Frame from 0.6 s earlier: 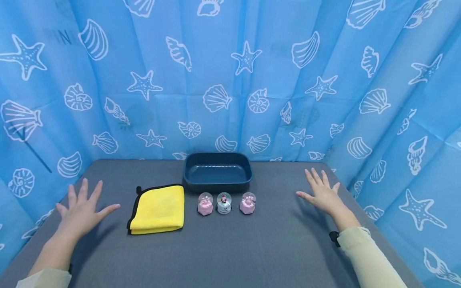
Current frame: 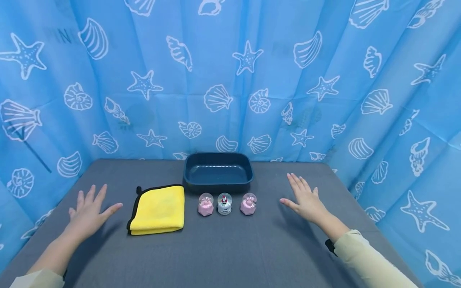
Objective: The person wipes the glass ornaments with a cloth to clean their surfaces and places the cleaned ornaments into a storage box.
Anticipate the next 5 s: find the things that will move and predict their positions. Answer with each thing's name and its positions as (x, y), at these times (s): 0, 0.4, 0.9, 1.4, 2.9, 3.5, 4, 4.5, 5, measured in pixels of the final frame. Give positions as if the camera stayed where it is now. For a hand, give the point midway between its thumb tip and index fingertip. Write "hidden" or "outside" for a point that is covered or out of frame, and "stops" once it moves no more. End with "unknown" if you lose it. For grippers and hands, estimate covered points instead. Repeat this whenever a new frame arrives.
yellow cloth with black trim: (158, 210) (158, 210) (158, 210) (158, 210) (157, 194) (164, 184) (173, 171) (194, 164) (219, 166)
glass snow globe with pink base: (249, 204) (249, 204) (249, 204) (249, 204) (248, 204) (250, 192) (241, 179) (225, 177) hidden
left hand: (117, 193) (120, 196) (128, 197) (140, 210) (152, 191) (158, 180) (168, 167) (193, 162) (229, 174)
right hand: (289, 188) (276, 192) (267, 197) (263, 198) (253, 206) (254, 193) (245, 177) (232, 177) (229, 176)

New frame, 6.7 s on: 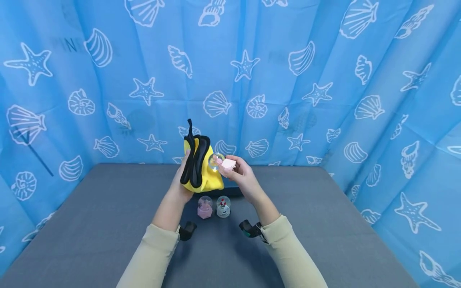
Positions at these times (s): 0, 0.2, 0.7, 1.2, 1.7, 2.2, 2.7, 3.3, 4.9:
yellow cloth with black trim: (200, 166) (208, 167) (203, 169) (195, 168) (211, 175) (205, 177) (198, 173) (208, 178) (205, 182)
glass snow globe with pink base: (221, 163) (224, 168) (217, 172) (217, 172) (219, 175) (222, 178) (221, 170) (223, 175) (222, 173)
left hand: (201, 152) (210, 156) (205, 159) (196, 156) (214, 164) (207, 168) (200, 161) (211, 169) (208, 174)
right hand: (229, 164) (223, 166) (219, 171) (223, 171) (230, 171) (228, 173) (229, 169) (225, 174) (230, 171)

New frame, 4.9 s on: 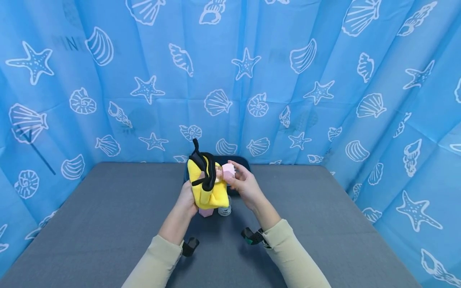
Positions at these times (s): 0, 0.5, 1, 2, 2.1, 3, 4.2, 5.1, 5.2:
glass snow globe with pink base: (223, 172) (228, 173) (227, 178) (229, 175) (230, 174) (237, 174) hidden (230, 179) (229, 181)
right hand: (231, 169) (232, 171) (227, 178) (232, 174) (231, 174) (243, 164) (226, 172) stops

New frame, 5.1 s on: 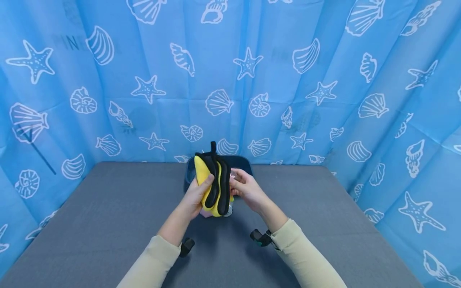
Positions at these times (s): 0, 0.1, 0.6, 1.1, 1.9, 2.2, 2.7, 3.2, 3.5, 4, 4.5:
yellow cloth with black trim: (213, 184) (214, 185) (212, 188) (204, 180) (215, 188) (210, 187) (214, 190) (213, 188) (209, 188) (200, 186) (214, 189)
left hand: (216, 172) (219, 175) (216, 179) (206, 171) (218, 178) (213, 177) (216, 177) (215, 177) (211, 177) (203, 172) (219, 177)
right hand: (230, 174) (229, 176) (228, 180) (233, 179) (227, 185) (227, 185) (229, 185) (224, 186) (226, 182) (234, 180) (230, 184)

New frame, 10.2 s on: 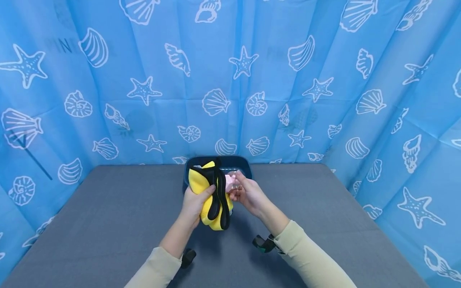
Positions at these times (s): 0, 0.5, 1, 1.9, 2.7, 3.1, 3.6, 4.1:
yellow cloth with black trim: (211, 195) (191, 194) (175, 197) (167, 199) (165, 198) (162, 196) stops
glass snow globe with pink base: (233, 182) (231, 175) (239, 169) (234, 172) stops
left hand: (216, 184) (196, 182) (179, 185) (170, 187) (169, 186) (164, 184) (160, 183) (159, 182)
right hand: (235, 173) (240, 169) (243, 161) (237, 166) (244, 162) (250, 161) (252, 171) (247, 186)

